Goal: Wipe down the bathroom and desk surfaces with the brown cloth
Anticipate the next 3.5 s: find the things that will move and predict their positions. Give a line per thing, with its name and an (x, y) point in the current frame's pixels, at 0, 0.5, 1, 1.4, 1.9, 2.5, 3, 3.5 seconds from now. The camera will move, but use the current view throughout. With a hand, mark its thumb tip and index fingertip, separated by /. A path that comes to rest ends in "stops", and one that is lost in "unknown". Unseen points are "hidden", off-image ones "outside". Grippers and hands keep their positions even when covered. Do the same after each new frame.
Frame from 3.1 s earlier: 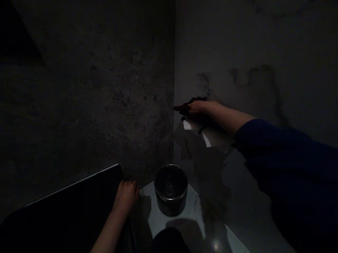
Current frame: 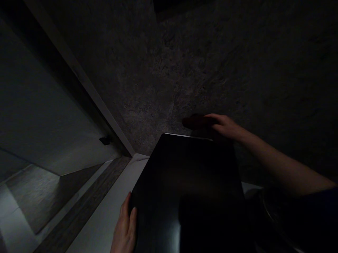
brown cloth: (202, 124) (181, 135) (205, 133) outside (219, 169) outside (194, 202) outside
left hand: (133, 208)/(129, 196) (132, 208)/(128, 195) (130, 209)/(126, 196) (95, 234)/(117, 217) unknown
right hand: (209, 125)/(200, 119) (183, 136)/(183, 136) (211, 143)/(209, 135) outside/(123, 246) (236, 187)/(224, 170) outside (212, 223)/(195, 200) outside

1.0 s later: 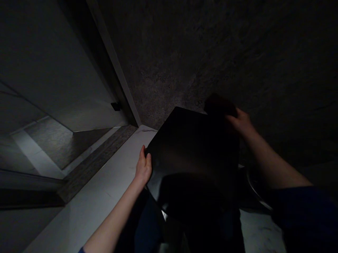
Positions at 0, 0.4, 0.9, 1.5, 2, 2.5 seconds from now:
brown cloth: (220, 108) (141, 176) (224, 138) (143, 196) (199, 156) (171, 231)
left hand: (148, 154)/(143, 147) (122, 165)/(137, 158) unknown
right hand: (223, 117)/(222, 111) (158, 181)/(145, 172) (235, 151)/(228, 140) (161, 204)/(147, 196) (211, 169)/(200, 156) (188, 249)/(167, 243)

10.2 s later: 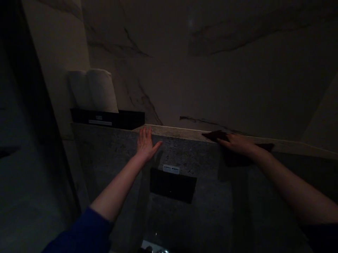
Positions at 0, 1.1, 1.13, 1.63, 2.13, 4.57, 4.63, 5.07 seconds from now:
brown cloth: hidden (270, 141) (279, 144) (262, 144) (246, 144) (253, 174) (257, 183) (199, 168)
left hand: (159, 143)/(149, 130) (170, 142)/(156, 127) (170, 143)/(156, 128) (169, 147)/(153, 131) (161, 139)/(157, 130) unknown

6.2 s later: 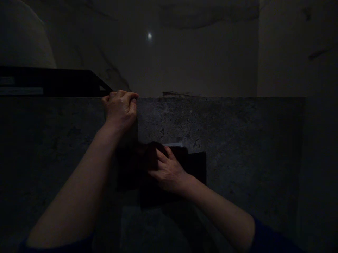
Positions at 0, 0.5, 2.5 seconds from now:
brown cloth: (145, 162) (194, 178) (66, 196)
left hand: (135, 100)/(140, 98) (139, 100)/(140, 98) (59, 230)/(63, 211)
right hand: (156, 175)/(144, 167) (190, 194)/(185, 176) (67, 205)/(48, 205)

